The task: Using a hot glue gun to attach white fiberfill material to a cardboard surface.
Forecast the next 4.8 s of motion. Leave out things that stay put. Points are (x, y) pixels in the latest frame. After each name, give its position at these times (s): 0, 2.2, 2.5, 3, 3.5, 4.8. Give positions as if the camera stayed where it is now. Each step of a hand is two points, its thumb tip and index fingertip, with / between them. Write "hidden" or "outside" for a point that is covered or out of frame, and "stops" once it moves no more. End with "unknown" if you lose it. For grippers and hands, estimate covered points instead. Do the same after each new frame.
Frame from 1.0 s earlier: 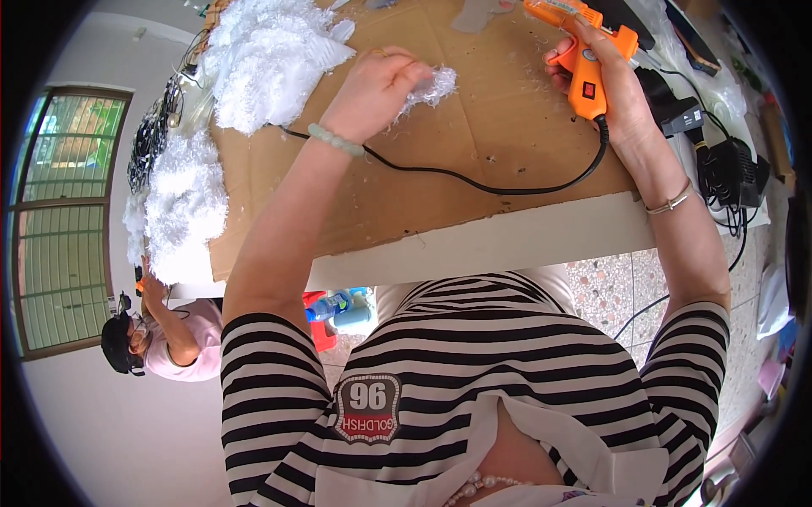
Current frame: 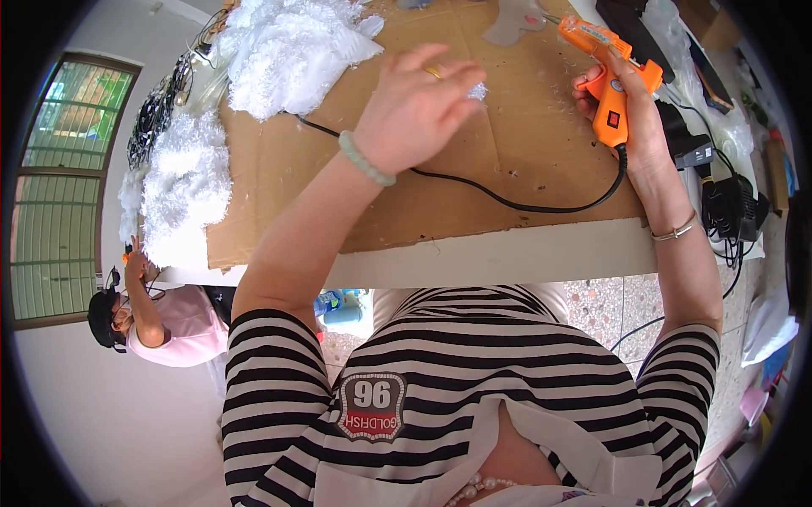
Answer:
orange hot glue gun: (612, 79) (599, 68) (607, 75) stops
small white fluffy piece: (475, 91) (475, 91) (475, 91) (475, 91) (475, 91) (192, 203)
left hand: (472, 98)/(476, 84) (190, 138)/(192, 131) (332, 71)/(336, 67) (342, 128)/(347, 92) (226, 173)/(214, 152) (221, 205)/(206, 172)
right hand: (615, 50)/(593, 72) (610, 56)/(588, 74) (601, 55)/(580, 78) (601, 72)/(579, 77) (602, 66)/(583, 75) (605, 64)/(587, 76)

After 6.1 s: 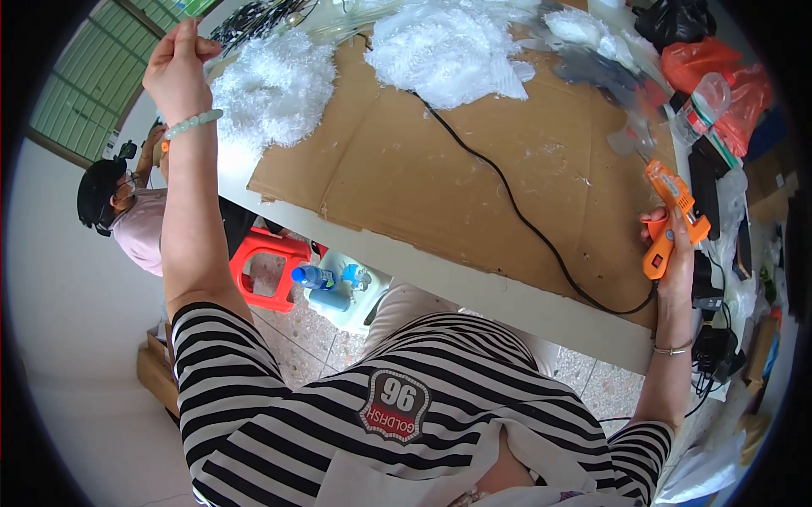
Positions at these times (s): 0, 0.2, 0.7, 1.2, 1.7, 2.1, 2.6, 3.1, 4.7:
orange hot glue gun: (670, 213) (672, 214) (670, 214) (687, 218) (713, 237) (704, 236) (663, 212) (702, 218) (681, 212)
white fluffy fabric cutout with ribbed back: hidden hidden (510, 66) (550, 89) (631, 159) (580, 210) stops
left hand: (206, 19)/(216, 20) (385, 21)/(383, 22) (515, 52)/(515, 48) (552, 51)/(563, 49) (609, 136)/(644, 154) (533, 167)/(566, 164) (545, 242)/(551, 221) (596, 143)/(587, 134) (578, 91)/(580, 100)
right hand: (679, 210)/(661, 203) (681, 206)/(659, 208) (677, 204)/(655, 210) (697, 206)/(673, 207) (727, 223)/(706, 214) (722, 220)/(698, 209) (670, 203)/(644, 197) (711, 214)/(690, 205) (683, 203)/(663, 197)

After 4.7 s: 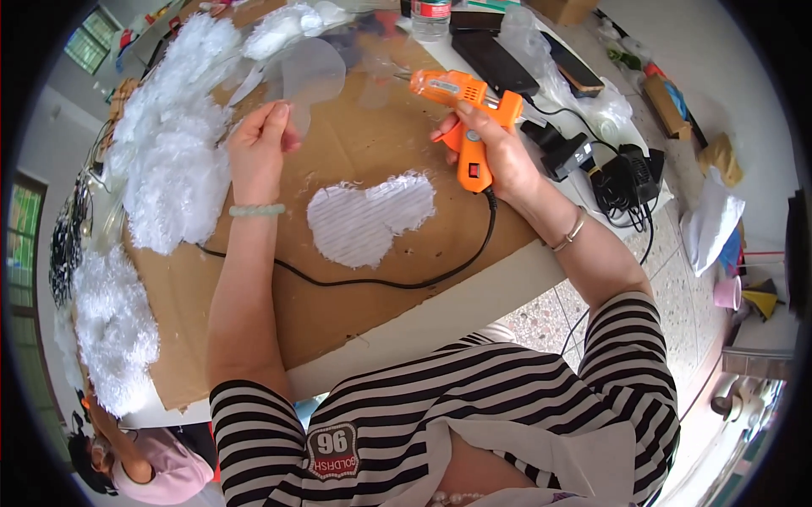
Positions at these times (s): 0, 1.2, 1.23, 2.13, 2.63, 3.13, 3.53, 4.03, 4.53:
orange hot glue gun: (472, 112) (437, 77) (436, 78) (437, 92) (444, 52) (415, 45) (440, 106) (476, 128) (455, 141)
clear plastic cutout: (304, 79) (372, 89) (371, 90) (363, 87) (293, 76) (256, 72) (309, 83) (339, 122) (363, 209)
clear plastic cutout: (308, 76) (370, 82) (369, 83) (370, 82) (370, 59) (366, 86) (366, 86) hidden hidden
left hand: (285, 107)/(296, 111) (348, 133)/(363, 111) (350, 134)/(366, 112) (396, 127)/(363, 101) (299, 91)/(299, 97) (246, 82)/(280, 83) (286, 88)/(341, 78) (310, 123)/(313, 103) (325, 200)/(339, 164)
right hand: (466, 103)/(443, 115) (418, 93)/(408, 84) (418, 93)/(408, 84) (412, 110)/(408, 98) (411, 64)/(415, 59) (396, 53)/(390, 47) (414, 118)/(408, 106) (450, 142)/(436, 123) (427, 156)/(415, 143)

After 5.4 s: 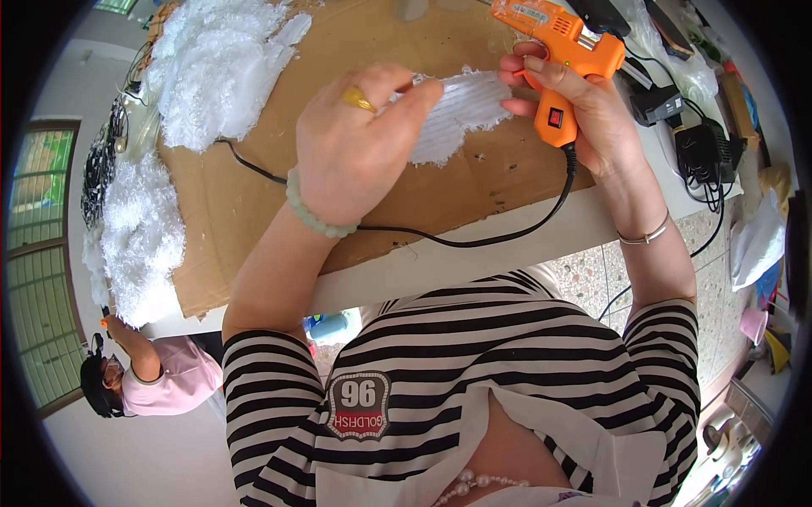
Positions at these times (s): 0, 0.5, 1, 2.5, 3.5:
orange hot glue gun: (561, 53) (593, 59) (590, 52) (564, 52) (542, 54)
left hand: (410, 100)/(417, 85) (446, 132)/(454, 124) (445, 148)/(454, 133) (437, 156)/(452, 135) (432, 161)/(453, 137)
right hand: (539, 59)/(521, 48) (570, 52)/(545, 37) (578, 54)/(553, 39) (553, 62)/(531, 50) (534, 71)/(510, 58)

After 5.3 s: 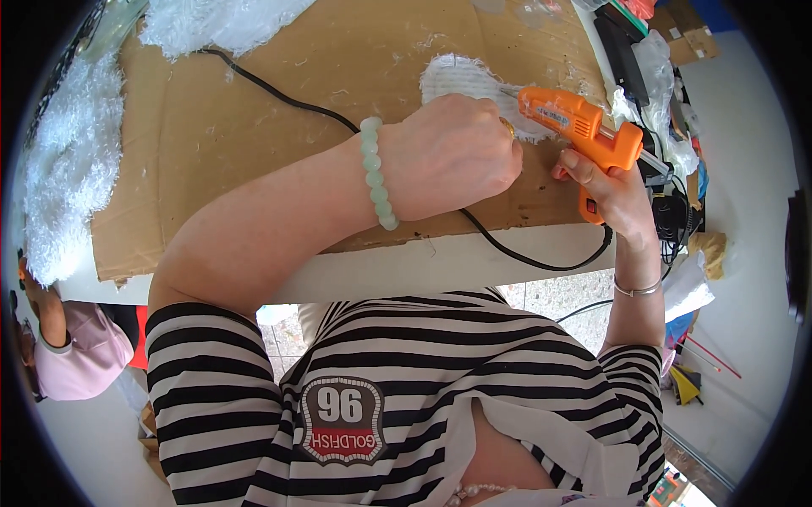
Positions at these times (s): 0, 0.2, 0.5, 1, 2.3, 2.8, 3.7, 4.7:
orange hot glue gun: (584, 131) (582, 130) (594, 137) (613, 147) (569, 116) (581, 123) (552, 96) (550, 89)
right hand: (564, 152)/(560, 144) (563, 153)/(561, 148) (574, 158)/(576, 157) (592, 165)/(594, 165) (548, 146)/(552, 139) (567, 151)/(565, 141) (534, 127)/(537, 120) (533, 124)/(529, 111)

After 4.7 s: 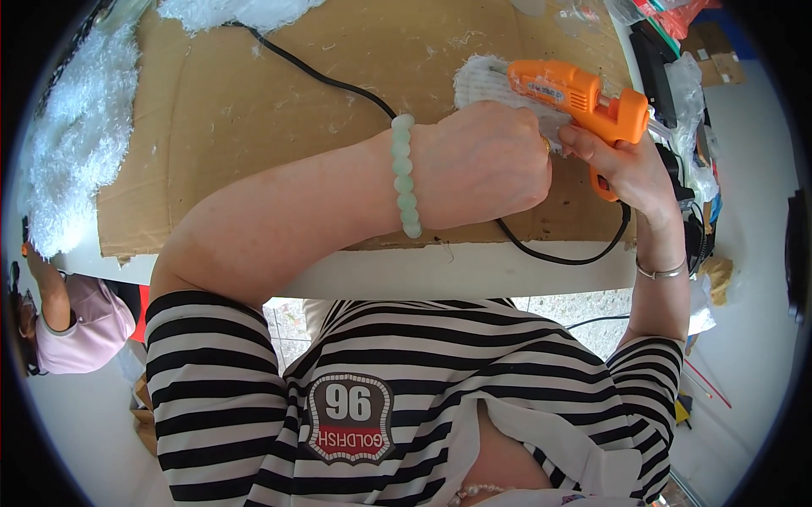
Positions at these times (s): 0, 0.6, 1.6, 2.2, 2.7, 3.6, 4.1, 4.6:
orange hot glue gun: (586, 103) (573, 106) (640, 131) (625, 129) (623, 132) (619, 129) (632, 136) (643, 146)
left hand: (504, 169)/(510, 157) (505, 174)/(513, 160) (502, 173)/(511, 159) (510, 95)/(499, 90) (489, 52)/(475, 43) (514, 80)/(514, 66) (482, 91)/(519, 90) (529, 110)/(559, 109)
right hand: (566, 137)/(563, 122) (557, 141)/(557, 132) (644, 139)/(610, 140) (625, 129)/(599, 109) (623, 130)/(594, 109) (619, 124)/(590, 111) (632, 130)/(605, 122) (644, 140)/(622, 131)

